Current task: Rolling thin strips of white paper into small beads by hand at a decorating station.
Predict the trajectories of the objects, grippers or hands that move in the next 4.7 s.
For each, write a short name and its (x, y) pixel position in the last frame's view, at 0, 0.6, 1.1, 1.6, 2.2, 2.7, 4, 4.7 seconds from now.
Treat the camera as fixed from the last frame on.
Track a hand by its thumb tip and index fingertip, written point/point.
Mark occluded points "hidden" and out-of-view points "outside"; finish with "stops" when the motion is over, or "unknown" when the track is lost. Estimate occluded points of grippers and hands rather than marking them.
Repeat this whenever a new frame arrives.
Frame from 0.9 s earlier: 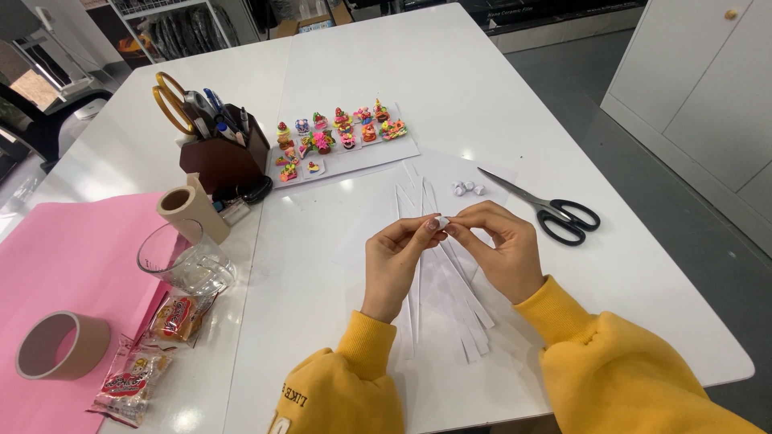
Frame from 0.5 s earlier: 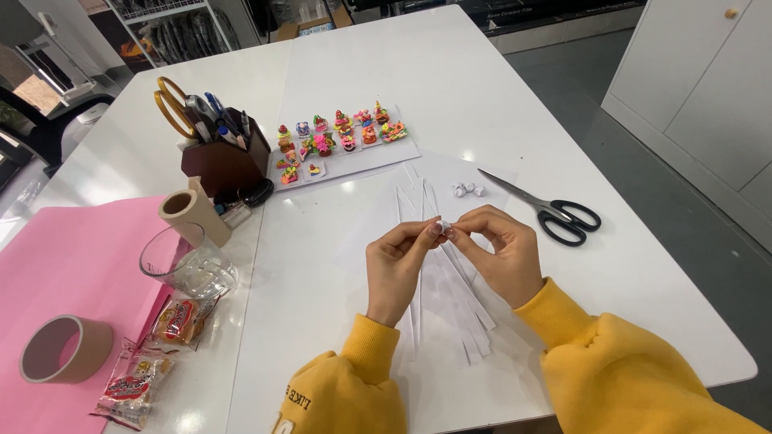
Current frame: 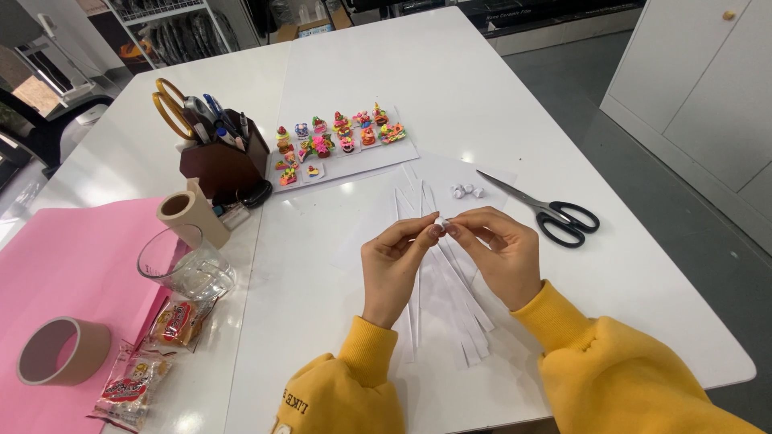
left hand: (438, 229)/(436, 218) (437, 230)/(418, 212) (443, 233)/(438, 225) (441, 232)/(442, 228) (438, 232)/(438, 208) (425, 231)/(423, 217) (427, 222)/(429, 220) (427, 225)/(423, 207)
right hand: (449, 230)/(449, 226) (451, 227)/(450, 225) (456, 225)/(455, 224) (459, 223)/(460, 226) (458, 225)/(457, 215) (443, 227)/(444, 225) (447, 225)/(446, 227) (449, 227)/(453, 210)

